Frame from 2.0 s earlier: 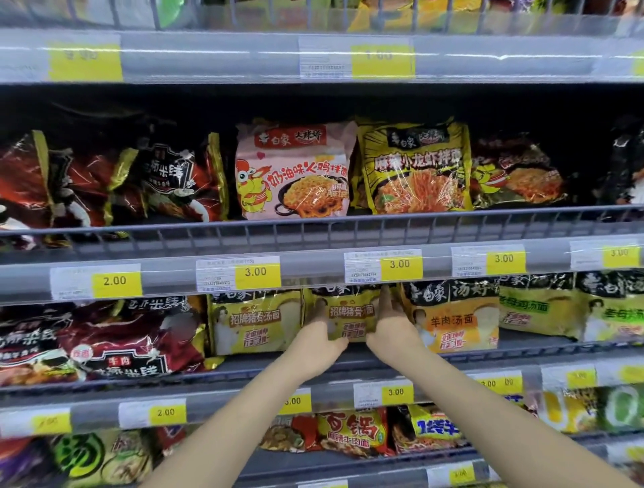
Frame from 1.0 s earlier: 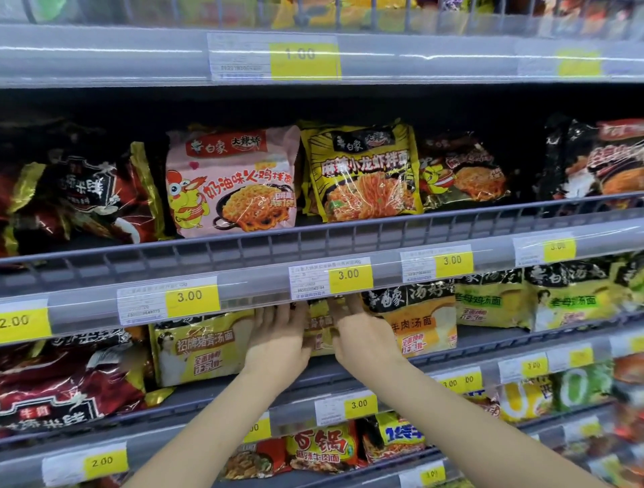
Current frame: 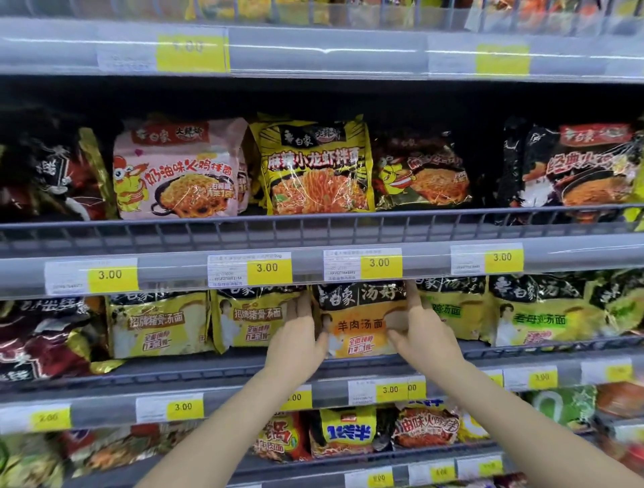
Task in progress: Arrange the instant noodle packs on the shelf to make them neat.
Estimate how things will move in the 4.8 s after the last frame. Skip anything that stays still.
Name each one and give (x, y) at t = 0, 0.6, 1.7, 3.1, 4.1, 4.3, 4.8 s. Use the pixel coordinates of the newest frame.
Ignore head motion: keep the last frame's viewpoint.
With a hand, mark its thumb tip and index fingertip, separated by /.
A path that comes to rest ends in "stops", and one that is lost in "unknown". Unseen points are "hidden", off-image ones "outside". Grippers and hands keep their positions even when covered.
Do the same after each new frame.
red and yellow spicy beef noodle pack: (279, 436) (279, 436) (279, 436) (271, 432) (267, 430) (266, 432) (261, 442)
left hand: (325, 327)/(311, 292) (328, 329)/(325, 280) (231, 463)/(238, 455) (263, 450)/(260, 414) (237, 442)/(234, 397) (233, 440)/(231, 396) (239, 446)/(233, 403)
right hand: (390, 326)/(410, 272) (388, 325)/(383, 274) (312, 456)/(314, 416) (295, 443)/(292, 425) (269, 449)/(252, 396) (272, 452)/(256, 400) (274, 454)/(255, 408)

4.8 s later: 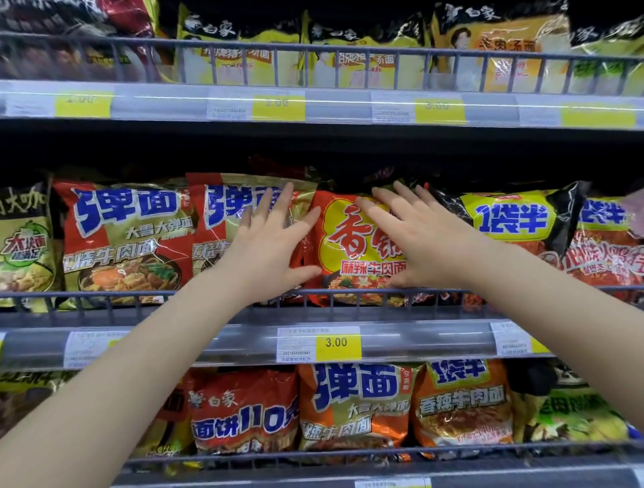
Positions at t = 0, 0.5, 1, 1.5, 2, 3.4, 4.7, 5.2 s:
red and gold braised beef noodle pack: (251, 238) (251, 238) (251, 238) (254, 239) (259, 240) (268, 238) stops
red and gold braised beef noodle pack: (125, 244) (125, 244) (125, 244) (125, 244) (125, 244) (130, 242) (109, 245) (117, 248)
left hand: (325, 264)/(319, 197) (343, 256)/(338, 236) (354, 262)/(339, 223) (214, 234)/(203, 202) (218, 251)/(208, 214) (118, 227)/(111, 222) (108, 276)/(92, 186) (117, 270)/(101, 185)
right hand: (377, 283)/(356, 191) (413, 259)/(412, 200) (420, 255)/(413, 218) (326, 247)/(326, 224) (306, 251)/(300, 222) (172, 260)/(175, 206) (149, 283)/(138, 180) (168, 268)/(133, 185)

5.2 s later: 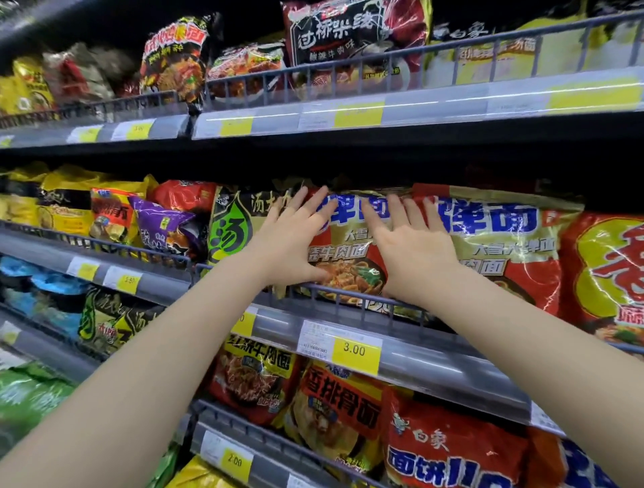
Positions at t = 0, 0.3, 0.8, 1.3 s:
left hand: (334, 270)/(334, 191) (233, 216)/(228, 191) (219, 236)/(220, 217) (247, 248)/(228, 190)
right hand: (378, 275)/(364, 191) (331, 244)/(332, 210) (282, 251)/(280, 253) (275, 238)/(279, 205)

